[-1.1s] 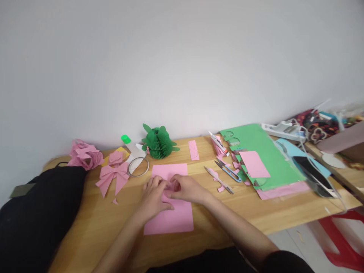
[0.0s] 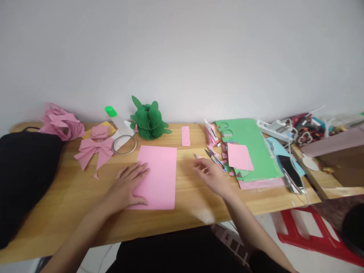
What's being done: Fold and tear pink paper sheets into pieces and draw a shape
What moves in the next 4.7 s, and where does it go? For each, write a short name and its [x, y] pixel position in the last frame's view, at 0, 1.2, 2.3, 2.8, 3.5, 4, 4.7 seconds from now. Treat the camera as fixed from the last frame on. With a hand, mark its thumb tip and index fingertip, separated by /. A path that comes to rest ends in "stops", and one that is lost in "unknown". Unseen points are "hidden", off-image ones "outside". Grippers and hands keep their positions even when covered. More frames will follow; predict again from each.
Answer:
pink paper sheet: [155, 177] [153, 181] [152, 224] [150, 113] [170, 102] [174, 101] [173, 98]
left hand: [147, 201]/[150, 171] [151, 183]/[150, 165] unknown
right hand: [196, 167]/[194, 164] [169, 173]/[177, 178] [172, 174]/[172, 169] [181, 113]/[177, 121] [195, 115]/[193, 119] [196, 115]/[196, 120] [198, 114]/[196, 120]

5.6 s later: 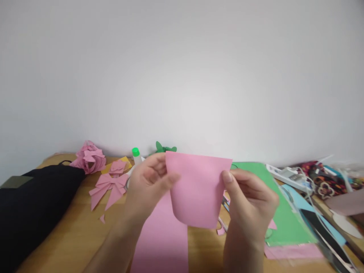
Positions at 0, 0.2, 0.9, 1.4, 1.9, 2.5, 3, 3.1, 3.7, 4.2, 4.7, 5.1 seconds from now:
pink paper sheet: [197, 189] [202, 201] outside outside outside outside outside outside outside [196, 272] [200, 258] [195, 240]
left hand: [180, 170]/[177, 163] [197, 188]/[192, 183] [190, 258]/[190, 257] outside/[197, 262] outside/[196, 265] outside/[195, 263] outside/[188, 265] outside/[179, 265] [179, 262]/[175, 264] [193, 246]/[196, 255] [193, 247]/[195, 255] [177, 234]/[178, 232]
right hand: [221, 176]/[222, 177] [230, 183]/[230, 186] outside outside outside outside/[195, 253] outside/[213, 253] outside/[214, 252] [193, 261]/[191, 261] [199, 248]/[197, 254] [208, 248]/[205, 256] [218, 241]/[214, 246]

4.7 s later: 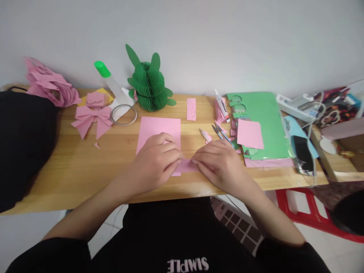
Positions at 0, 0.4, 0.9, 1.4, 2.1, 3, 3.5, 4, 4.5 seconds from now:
pink paper sheet: [187, 165] [182, 153] [172, 152] [169, 153] [157, 153] [167, 152] [168, 157] [181, 155] [175, 157]
left hand: [180, 158]/[182, 164] [163, 148]/[165, 148] [161, 143]/[160, 151] [134, 140]/[142, 139] [115, 155]/[152, 130] [169, 139]/[163, 149] [141, 137]/[132, 152] [160, 142]/[168, 132] [163, 143]/[167, 139]
right hand: [195, 159]/[192, 164] [205, 153]/[201, 157] [221, 143]/[219, 148] [184, 143]/[186, 153] [173, 139]/[172, 137] [171, 147]/[173, 126] [190, 141]/[193, 132] [200, 135]/[199, 140] [196, 137]/[196, 143]

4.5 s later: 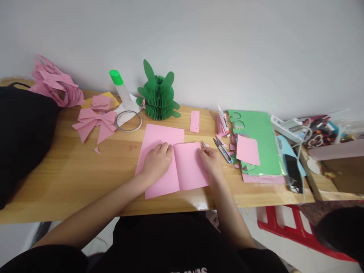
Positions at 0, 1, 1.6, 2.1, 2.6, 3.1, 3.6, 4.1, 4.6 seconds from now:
pink paper sheet: [176, 168] [177, 170] [178, 169] [180, 170] [192, 171] [202, 173] [208, 203] [172, 167] [182, 176]
left hand: [165, 153]/[169, 149] [166, 155]/[170, 147] [168, 157]/[171, 146] [169, 159]/[169, 147] [167, 161]/[171, 155] [167, 162]/[172, 156] [155, 154]/[157, 147] [144, 149]/[149, 144] [189, 167]/[192, 158]

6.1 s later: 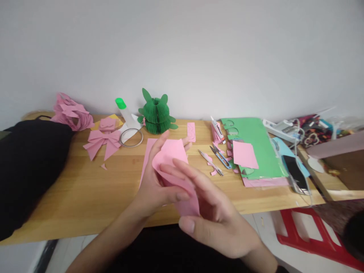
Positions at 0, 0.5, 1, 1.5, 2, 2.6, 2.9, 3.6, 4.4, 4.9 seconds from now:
pink paper sheet: [175, 173] [153, 179] [181, 144] [190, 167] [191, 183] [191, 187] [191, 187] [191, 189] [191, 190] [195, 186]
right hand: [179, 222]/[175, 158] [148, 232]/[136, 184] [188, 172]/[176, 153] [204, 163]/[209, 147] [208, 161]/[209, 159] [209, 161]/[209, 163] [209, 161]/[209, 162] [211, 162]/[209, 165] [211, 162]/[209, 165] [211, 157]/[209, 163]

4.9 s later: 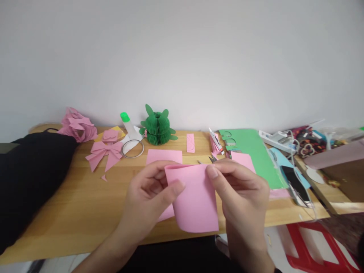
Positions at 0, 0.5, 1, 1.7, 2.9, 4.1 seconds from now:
pink paper sheet: [194, 197] [194, 198] [198, 184] [208, 126] [219, 136] [221, 128]
left hand: [186, 179]/[180, 168] [174, 166]/[170, 170] [157, 142]/[160, 149] [184, 102]/[179, 119] [167, 60]/[190, 94] [196, 105]/[191, 111]
right hand: [208, 169]/[207, 175] [209, 166]/[207, 172] [214, 149]/[213, 153] [256, 67]/[243, 87] [258, 80]/[248, 95] [277, 94]/[267, 107]

